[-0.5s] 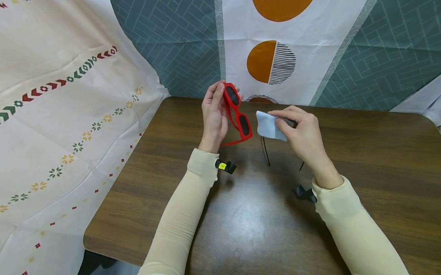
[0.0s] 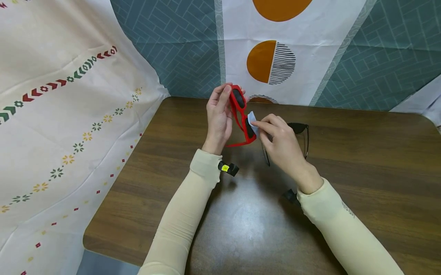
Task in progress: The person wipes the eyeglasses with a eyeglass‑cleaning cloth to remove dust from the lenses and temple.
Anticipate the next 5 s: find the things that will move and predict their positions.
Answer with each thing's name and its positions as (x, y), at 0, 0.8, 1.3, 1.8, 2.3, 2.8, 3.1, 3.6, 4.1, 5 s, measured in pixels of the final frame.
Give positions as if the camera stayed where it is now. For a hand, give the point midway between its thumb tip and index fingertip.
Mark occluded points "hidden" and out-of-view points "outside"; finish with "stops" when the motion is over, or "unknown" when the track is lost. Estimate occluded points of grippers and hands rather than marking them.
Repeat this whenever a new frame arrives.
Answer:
red sunglasses: (243, 113) (239, 110) (242, 114) (233, 107) (244, 113) (241, 112) (232, 107) (240, 113) stops
light blue cleaning cloth: (254, 122) (269, 130) (254, 124) (254, 141) (264, 123) (249, 129) (247, 132) (254, 127) (259, 125) (270, 133)
left hand: (228, 86) (222, 84) (228, 86) (214, 83) (230, 86) (227, 86) (213, 82) (227, 85) (230, 87) (225, 85)
right hand: (253, 127) (268, 121) (254, 129) (249, 136) (265, 116) (249, 131) (250, 135) (254, 128) (260, 121) (269, 125)

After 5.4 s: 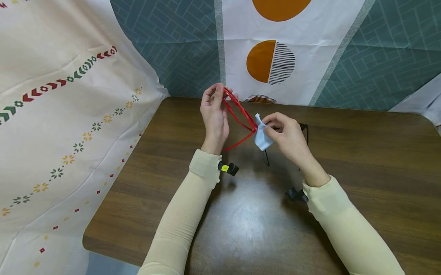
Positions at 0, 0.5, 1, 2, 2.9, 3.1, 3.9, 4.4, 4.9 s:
red sunglasses: (241, 109) (241, 104) (267, 95) (260, 148) (261, 143) (261, 144) (260, 143) (261, 146) (260, 142)
light blue cleaning cloth: (263, 134) (257, 132) (295, 114) (288, 132) (287, 131) stops
left hand: (218, 85) (213, 86) (235, 90) (259, 151) stops
right hand: (262, 126) (261, 126) (296, 108) (288, 133) (293, 135) (290, 134) (287, 132) (286, 126) (286, 125)

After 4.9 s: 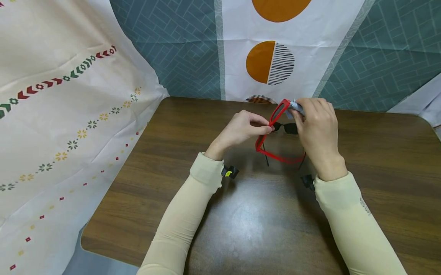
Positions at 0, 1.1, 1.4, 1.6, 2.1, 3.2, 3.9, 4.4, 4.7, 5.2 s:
red sunglasses: (269, 125) (262, 120) (258, 115) (256, 112) (253, 110) (268, 122) (254, 107) (253, 104) (249, 102) (240, 94)
light blue cleaning cloth: (294, 108) (298, 108) (300, 108) (304, 106) (305, 107) (295, 105) (313, 100) (315, 99) (316, 100) (304, 102)
left hand: (270, 131) (261, 122) (257, 118) (256, 116) (253, 113) (267, 126) (253, 110) (249, 108) (247, 107) (240, 96)
right hand: (293, 105) (296, 104) (299, 103) (303, 101) (305, 102) (294, 100) (313, 96) (315, 95) (315, 95) (306, 97)

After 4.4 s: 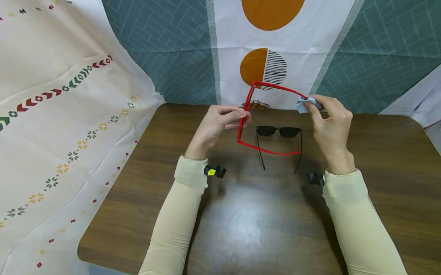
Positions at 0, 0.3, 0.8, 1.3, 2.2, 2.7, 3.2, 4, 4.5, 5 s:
red sunglasses: (246, 109) (243, 107) (233, 100) (242, 100) (240, 102) (231, 100) (228, 99) (230, 99) (234, 101) (243, 105)
light blue cleaning cloth: (306, 104) (307, 104) (295, 107) (254, 133) (254, 132) (268, 126) (281, 123) (293, 119) (301, 111) (271, 128)
left hand: (243, 113) (241, 112) (234, 101) (242, 104) (242, 105) (233, 102) (230, 101) (230, 101) (234, 103) (244, 108)
right hand: (305, 100) (306, 100) (296, 102) (252, 130) (257, 129) (267, 122) (276, 124) (289, 120) (296, 109) (268, 125)

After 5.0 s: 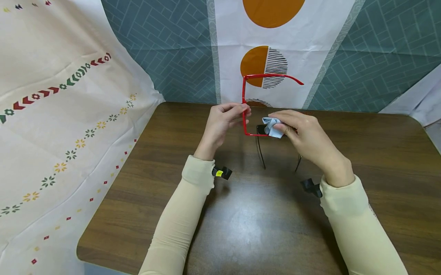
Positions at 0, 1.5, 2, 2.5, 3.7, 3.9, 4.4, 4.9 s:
red sunglasses: (244, 104) (243, 104) (240, 103) (230, 99) (230, 99) (232, 100) (230, 103) (224, 102)
light blue cleaning cloth: (273, 127) (251, 134) (255, 132) (266, 127) (284, 124) (284, 126) (272, 132) (262, 138)
left hand: (245, 107) (245, 107) (241, 105) (231, 101) (230, 101) (231, 101) (228, 102) (223, 101)
right hand: (270, 123) (251, 135) (254, 132) (264, 127) (281, 125) (280, 127) (269, 133) (259, 142)

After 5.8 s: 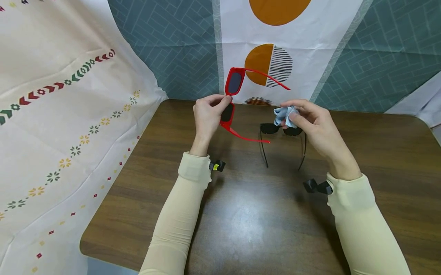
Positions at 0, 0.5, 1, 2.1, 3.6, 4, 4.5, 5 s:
red sunglasses: (229, 97) (236, 101) (252, 109) (256, 113) (259, 117) (258, 117) (255, 112) (254, 112)
light blue cleaning cloth: (285, 117) (276, 122) (276, 122) (278, 123) (271, 135) (271, 137) (285, 132) (284, 141)
left hand: (228, 96) (234, 100) (250, 109) (254, 112) (256, 116) (256, 116) (253, 113) (252, 112)
right hand: (283, 112) (276, 119) (275, 115) (280, 117) (274, 120) (274, 121) (282, 117) (289, 108)

